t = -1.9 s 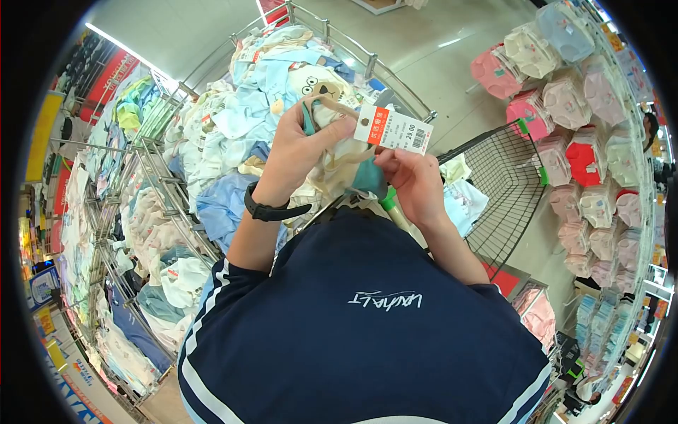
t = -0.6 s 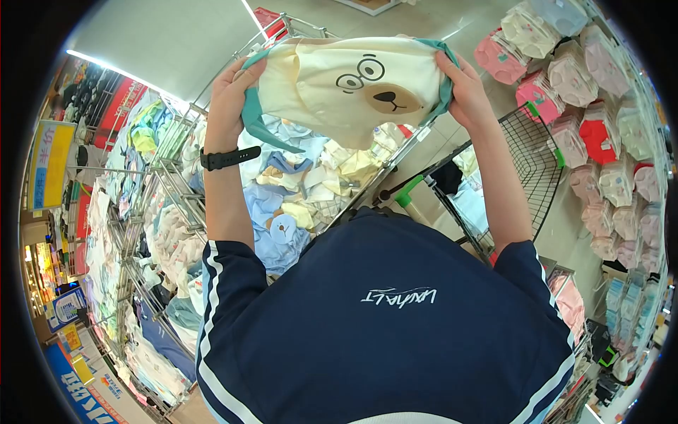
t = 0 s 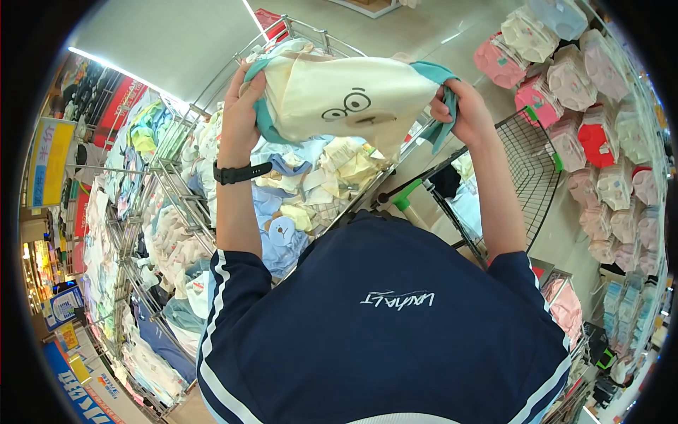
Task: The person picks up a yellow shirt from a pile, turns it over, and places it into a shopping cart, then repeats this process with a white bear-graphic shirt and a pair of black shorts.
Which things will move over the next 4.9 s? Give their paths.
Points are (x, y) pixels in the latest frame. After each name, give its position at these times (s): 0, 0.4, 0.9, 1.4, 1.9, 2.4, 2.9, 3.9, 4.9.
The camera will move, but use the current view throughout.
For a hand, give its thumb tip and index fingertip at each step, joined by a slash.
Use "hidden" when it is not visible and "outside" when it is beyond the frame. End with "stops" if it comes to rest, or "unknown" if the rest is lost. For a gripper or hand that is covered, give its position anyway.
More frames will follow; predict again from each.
cream bear shirt with teal sleeves: (347, 101) (353, 131) (366, 122) (369, 123) (347, 130) (339, 143) (355, 144) (363, 126) (360, 113)
left hand: (259, 72)/(264, 61) (282, 87)/(286, 63) (286, 96)/(293, 70) (291, 100)/(294, 84) (317, 105)/(326, 105) (284, 72)/(311, 74) (275, 90)/(288, 93) (317, 102)/(318, 94) (269, 76)/(288, 86)
right hand: (444, 79)/(437, 86) (449, 103)/(423, 101) (445, 84)/(434, 83) (444, 86)/(431, 85) (377, 186)/(347, 157) (385, 137)/(377, 125) (407, 121)/(397, 118) (426, 85)/(413, 87) (440, 70)/(423, 77)

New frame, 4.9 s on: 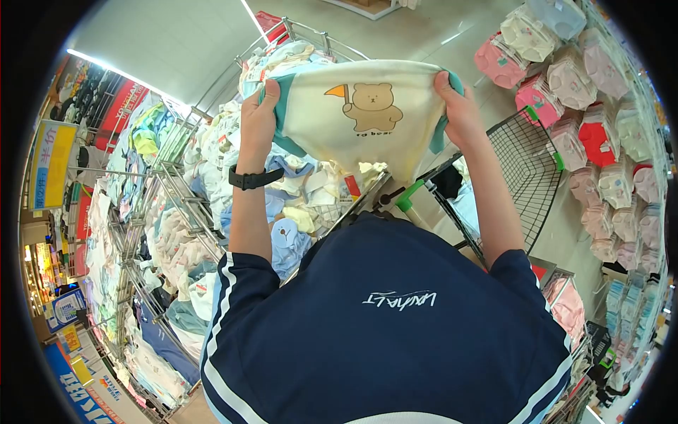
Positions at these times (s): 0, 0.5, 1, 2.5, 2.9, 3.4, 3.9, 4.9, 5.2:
cream bear shirt with teal sleeves: (362, 114) (347, 112) (341, 97) (344, 100) (352, 111) (350, 108) (385, 128) (375, 135) (377, 141)
left hand: (271, 78)/(290, 88) (241, 41)/(262, 57) (228, 53)/(253, 62) (246, 59)/(278, 58) (262, 66)/(295, 65) (254, 69)/(287, 63) (359, 108)/(383, 95) (356, 102)/(357, 83) (358, 105)/(353, 84)
right hand: (441, 71)/(424, 78) (404, 110)/(408, 103) (412, 80)/(404, 75) (414, 86)/(406, 84) (407, 99)/(397, 93) (433, 80)/(422, 75) (400, 90)/(384, 92) (393, 99)/(385, 96) (401, 106)/(398, 106)

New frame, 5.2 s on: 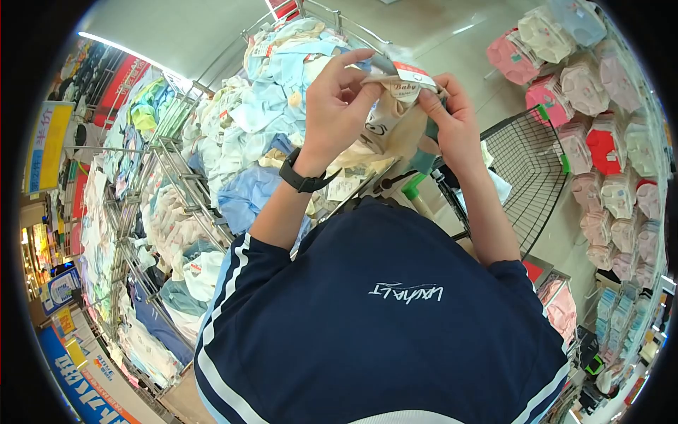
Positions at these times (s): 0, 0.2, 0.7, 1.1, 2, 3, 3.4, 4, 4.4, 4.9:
cream bear shirt with teal sleeves: (394, 125) (395, 121) (403, 121) (397, 133) (389, 142) (378, 139) stops
left hand: (376, 85)/(373, 62) (372, 80)/(370, 64) (370, 87)/(363, 95) (370, 94)/(358, 103) (399, 116)/(397, 94) (388, 98)/(388, 88) (389, 100)/(387, 89) (384, 98)/(385, 89) (385, 97)/(386, 88) (377, 86)/(374, 72)
right hand: (422, 91)/(419, 91) (434, 90)/(430, 90) (446, 99)/(441, 101) (442, 115)/(456, 119) (425, 114)/(411, 103) (447, 133)/(409, 116) (435, 139)/(405, 119) (433, 139)/(403, 120) (434, 138)/(404, 119) (393, 149)/(385, 132)

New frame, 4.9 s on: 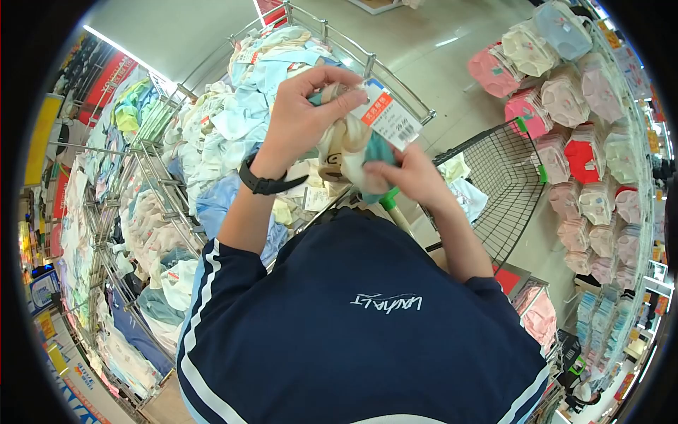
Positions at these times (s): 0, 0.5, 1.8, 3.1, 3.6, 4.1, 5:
cream bear shirt with teal sleeves: (353, 151) (359, 114) (355, 164) (424, 168) (421, 171) (491, 211) (472, 170)
black wire shopping cart with green trim: (479, 195) (479, 195) (479, 195) (479, 195) (479, 195) (494, 206) (499, 195)
left hand: (360, 98)/(358, 85) (297, 86)/(301, 83) (313, 138)/(360, 137) (409, 181)/(395, 141) (424, 182)/(425, 178) (440, 223)/(446, 206) (445, 223)/(450, 214)
right hand: (372, 161)/(365, 144) (452, 81)/(441, 89) (365, 133)/(361, 118) (423, 173)/(418, 162) (421, 190)/(437, 177) (488, 218)/(493, 213) (475, 172)/(478, 176)

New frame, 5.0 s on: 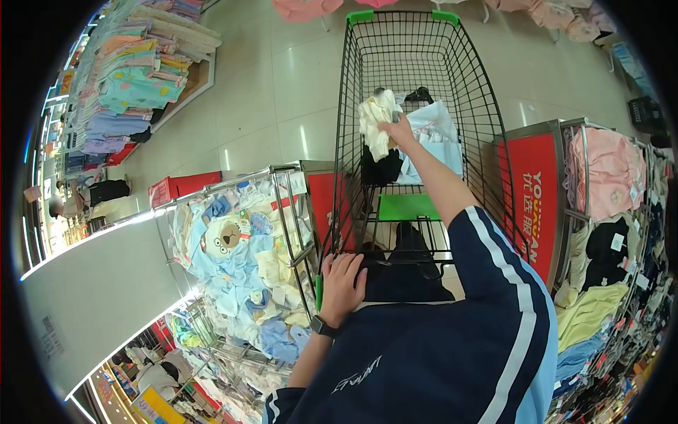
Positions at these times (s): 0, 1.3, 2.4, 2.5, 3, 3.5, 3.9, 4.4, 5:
cream bear shirt with teal sleeves: (377, 122) (459, 61) stops
black wire shopping cart with green trim: (408, 138) (411, 162) (442, 98) (444, 90) (449, 61) (462, 45) (474, 31) (474, 25) (455, 24)
left hand: (363, 270)/(361, 256) (346, 298)/(337, 305) (372, 166)/(365, 148) (378, 148)/(370, 128) (384, 57)/(372, 52) (402, 27)/(392, 28) (422, 3)/(406, 2) outside outside
right hand: (379, 124)/(392, 113) (475, 296)/(478, 303) (514, 191)/(516, 192) (505, 168)/(507, 172) (478, 112)/(486, 117) (482, 81)/(489, 87) (488, 52)/(496, 63) (470, 30)/(477, 40) (417, 19)/(425, 28)

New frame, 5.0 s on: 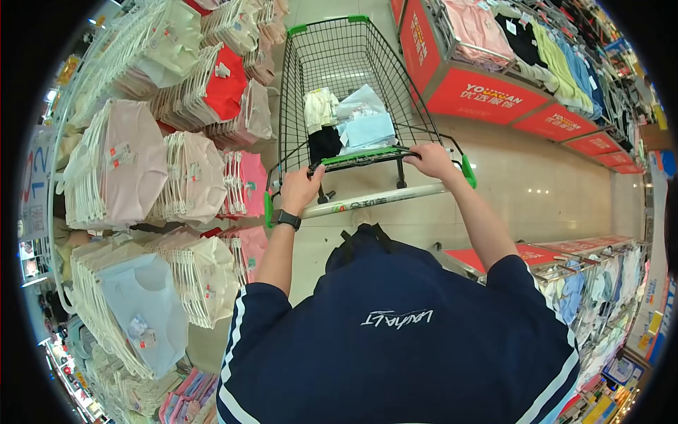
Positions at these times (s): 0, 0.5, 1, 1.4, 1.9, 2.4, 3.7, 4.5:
black wire shopping cart with green trim: (347, 111) (363, 165) (371, 207) (384, 213) (412, 189) (432, 163) (477, 98) (498, 85)
left hand: (322, 168)/(308, 178) (318, 218)/(303, 223) (318, 258)/(299, 258) (320, 251)/(302, 247) (339, 219)/(322, 214) (361, 184)/(341, 177) (433, 87)/(419, 80) (467, 68)/(455, 62)
right hand: (406, 160)/(413, 156) (400, 217)/(408, 210) (392, 272)/(400, 270) (386, 279)/(393, 279) (398, 259)/(405, 263) (410, 233)/(416, 239) (455, 148)/(457, 156) (482, 119)/(484, 124)

